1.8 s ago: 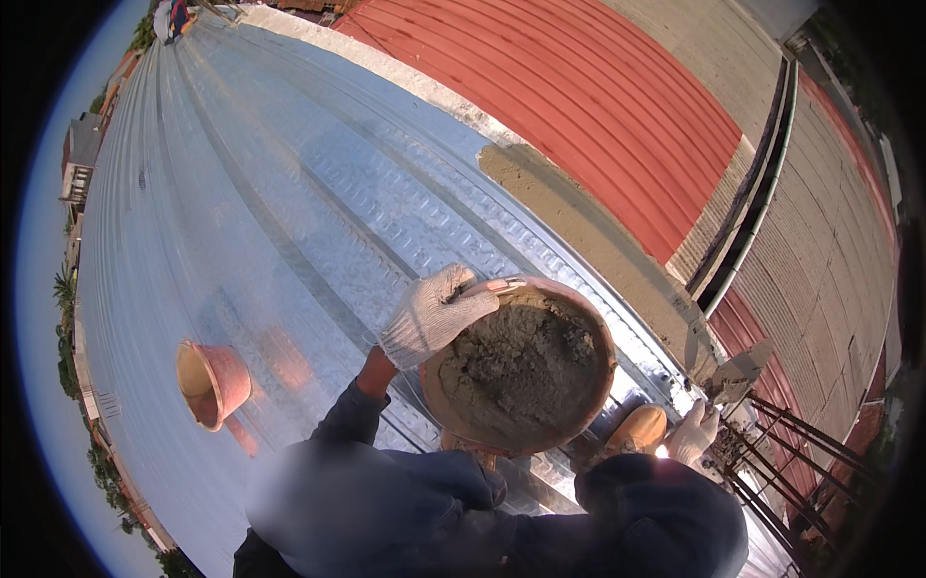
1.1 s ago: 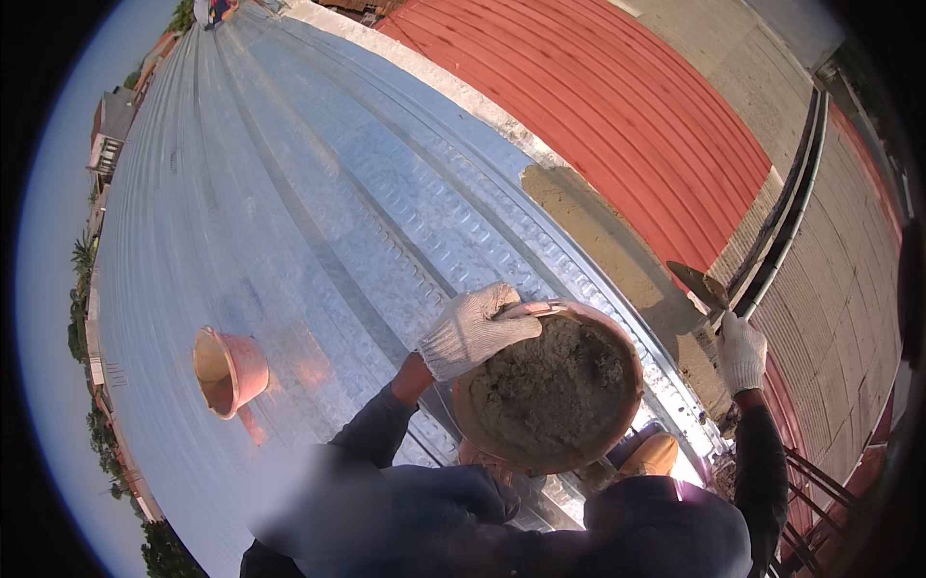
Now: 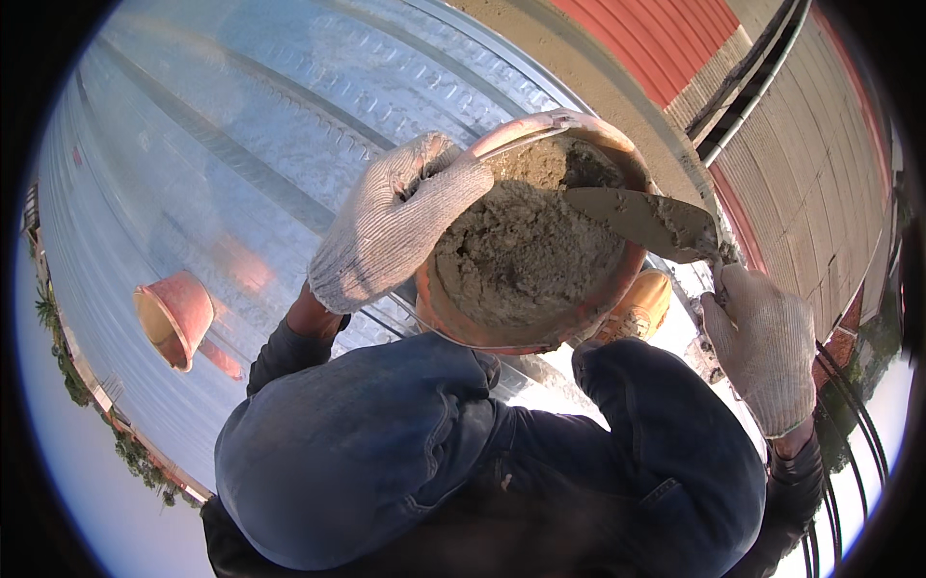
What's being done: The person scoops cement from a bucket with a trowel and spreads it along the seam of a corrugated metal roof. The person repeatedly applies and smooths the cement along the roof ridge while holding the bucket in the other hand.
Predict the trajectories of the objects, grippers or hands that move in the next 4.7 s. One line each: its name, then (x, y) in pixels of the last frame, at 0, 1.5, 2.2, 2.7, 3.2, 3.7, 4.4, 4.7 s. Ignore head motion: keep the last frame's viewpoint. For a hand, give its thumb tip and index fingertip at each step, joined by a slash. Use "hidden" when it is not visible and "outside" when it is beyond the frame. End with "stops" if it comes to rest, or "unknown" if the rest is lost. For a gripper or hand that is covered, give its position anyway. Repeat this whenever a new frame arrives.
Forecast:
orange bucket of cement: (532, 238) (467, 199) (463, 197) (456, 198) (452, 196) (457, 196) (463, 198) (467, 199)
metal trowel with wooden handle: (680, 231) (756, 289) (735, 288) (726, 248) (703, 203) (736, 279) (703, 191) (742, 179)
left hand: (494, 172)/(492, 169) (363, 116)/(371, 104) (359, 105)/(370, 107) (357, 115)/(366, 105) (353, 113)/(368, 108) (353, 114)/(365, 106) (366, 116)/(376, 109) (364, 115)/(373, 107)
right hand: (706, 314)/(731, 306) (746, 329)/(750, 338) (723, 294)/(709, 297) (716, 264)/(704, 272) (703, 230)/(685, 251) (714, 290)/(707, 298) (707, 224)/(695, 242) (741, 230)/(750, 229)

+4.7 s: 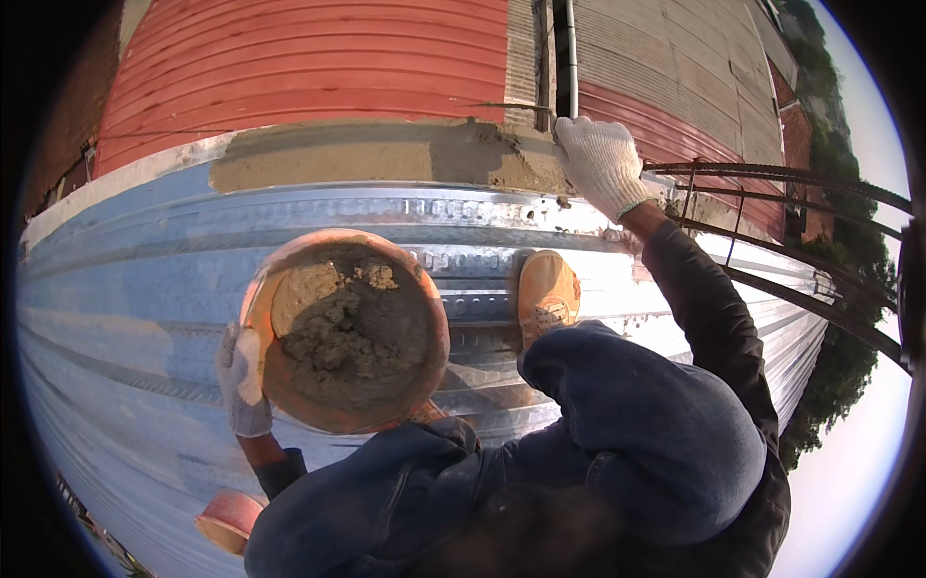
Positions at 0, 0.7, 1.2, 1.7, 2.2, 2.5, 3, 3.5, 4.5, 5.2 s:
orange bucket of cement: (344, 331) (343, 329) (337, 324) (334, 326) (387, 330) (399, 342) (355, 321) (331, 324) stops
metal trowel with wooden handle: (525, 108) (624, 144) (627, 201) (630, 211) (511, 237) (516, 280) (491, 322) (627, 222) (595, 189) (616, 165)
left hand: (233, 337)/(238, 322) (227, 330)/(238, 319) (230, 328)/(237, 317) (231, 328)/(238, 322) (279, 340)/(282, 339) (330, 342)/(332, 350) (243, 318)/(249, 323) (235, 324)/(240, 335) (234, 329)/(239, 320) (237, 330)/(244, 326)
right hand: (565, 147)/(572, 138) (643, 190)/(652, 185) (610, 242)/(616, 230) (622, 259)/(630, 257) (581, 288)/(600, 267) (564, 311)/(586, 297) (566, 341)/(565, 329) (643, 245)/(634, 262) (595, 202)/(588, 214) (631, 193)/(637, 181)

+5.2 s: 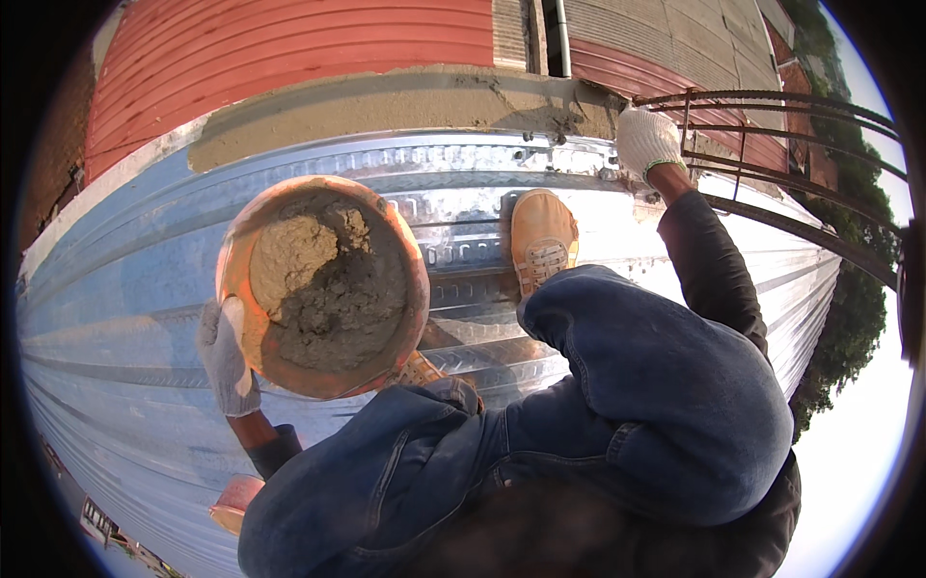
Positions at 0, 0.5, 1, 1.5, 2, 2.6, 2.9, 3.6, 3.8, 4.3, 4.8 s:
orange bucket of cement: (323, 286) (320, 288) (316, 288) (342, 278) (367, 297) (387, 280) (372, 279) (342, 275) stops
metal trowel with wooden handle: (608, 104) (594, 115) (607, 149) (477, 173) (472, 252) (454, 300) (492, 306) (614, 212) (614, 186) (613, 167) (622, 169)
left hand: (225, 305)/(231, 300) (224, 304)/(228, 294) (222, 304)/(227, 292) (230, 304)/(237, 302) (314, 283)/(315, 296) (291, 279)/(293, 294) (271, 282)/(272, 274) (233, 289)/(236, 272) (226, 289)/(228, 272) (223, 291)/(218, 277) (226, 282)/(228, 271)
right hand: (627, 132)/(631, 119) (598, 154)/(587, 161) (605, 162)/(594, 174) (557, 222)/(559, 189) (521, 281)/(543, 270) (492, 336)/(499, 327) (543, 336)/(541, 333) (644, 229)/(629, 256) (631, 220)/(611, 239) (630, 192)/(618, 202) (633, 194)/(622, 206)

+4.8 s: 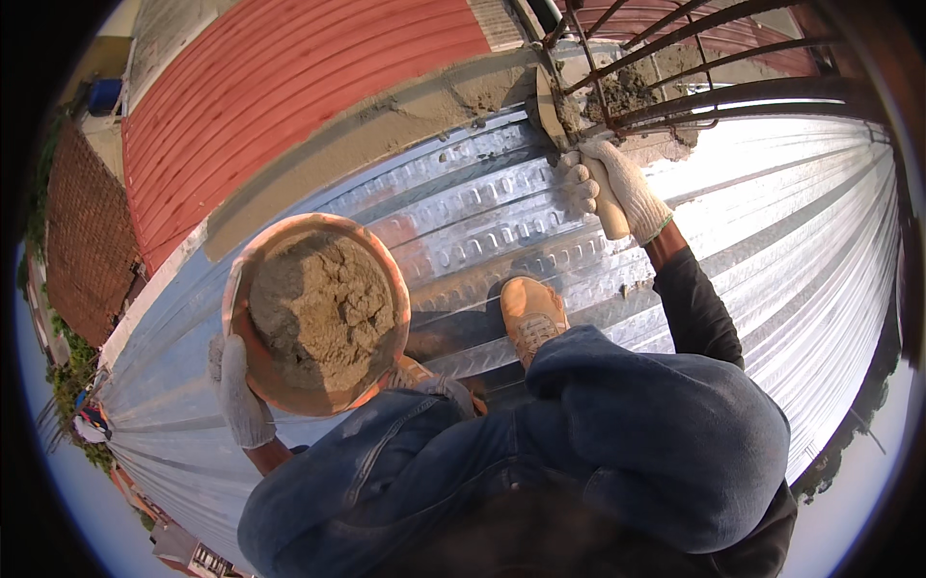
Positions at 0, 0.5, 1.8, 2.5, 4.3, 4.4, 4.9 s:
orange bucket of cement: (315, 314) (318, 310) (325, 316) (323, 312) (379, 305) (375, 294) (367, 294)
metal trowel with wooden handle: (554, 124) (522, 127) (572, 111) (587, 128) (466, 298) (473, 294) (569, 197)
left hand: (231, 343)/(234, 334) (233, 339)/(236, 337) (260, 338)/(262, 352) (242, 344)/(249, 339) (299, 310)/(299, 302) (288, 298)/(288, 296) (271, 306)/(272, 306)
right hand: (581, 146)/(570, 164) (526, 154)/(521, 176) (575, 163)/(592, 167) (588, 191)/(602, 202) (522, 332)/(529, 308) (522, 328)/(532, 307) (622, 209)/(611, 249)

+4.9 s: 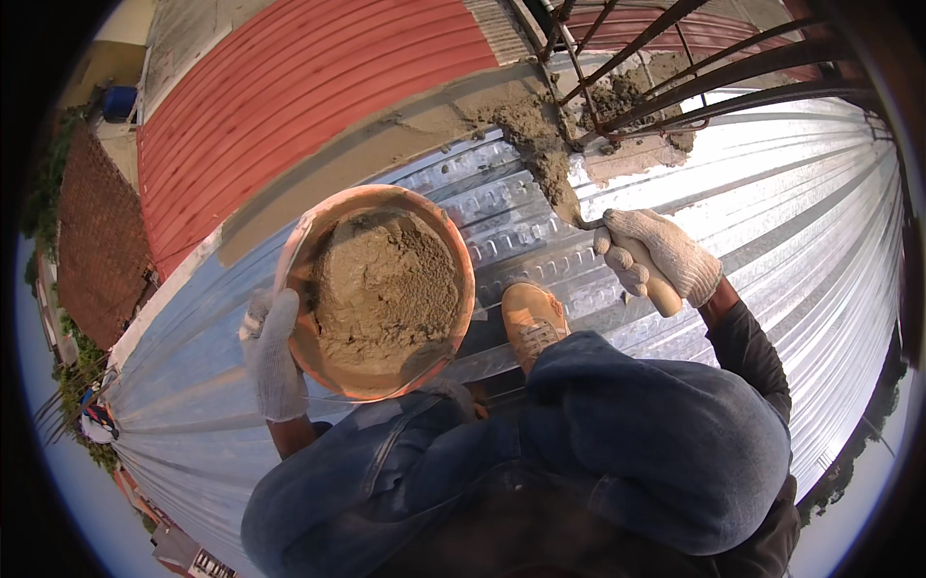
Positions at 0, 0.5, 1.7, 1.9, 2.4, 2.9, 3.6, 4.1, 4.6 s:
metal trowel with wooden handle: (563, 198) (539, 183) (545, 150) (528, 150) (478, 153) (511, 97) (383, 148) (512, 96) (445, 89)
left hand: (285, 300)/(285, 300) (289, 299)/(289, 302) (296, 317)/(297, 325) (297, 320)/(297, 322) (296, 318)/(301, 318) (295, 314)/(296, 312) (294, 326)/(294, 322) (291, 330)/(296, 331) (303, 334)/(302, 336)
right hand: (613, 207)/(604, 246) (571, 215)/(558, 237) (562, 175)/(549, 191) (547, 174)/(540, 194) (499, 184)/(517, 210) (521, 106)/(514, 122) (403, 171)/(417, 188) (518, 121)/(525, 143) (473, 110)/(476, 100)

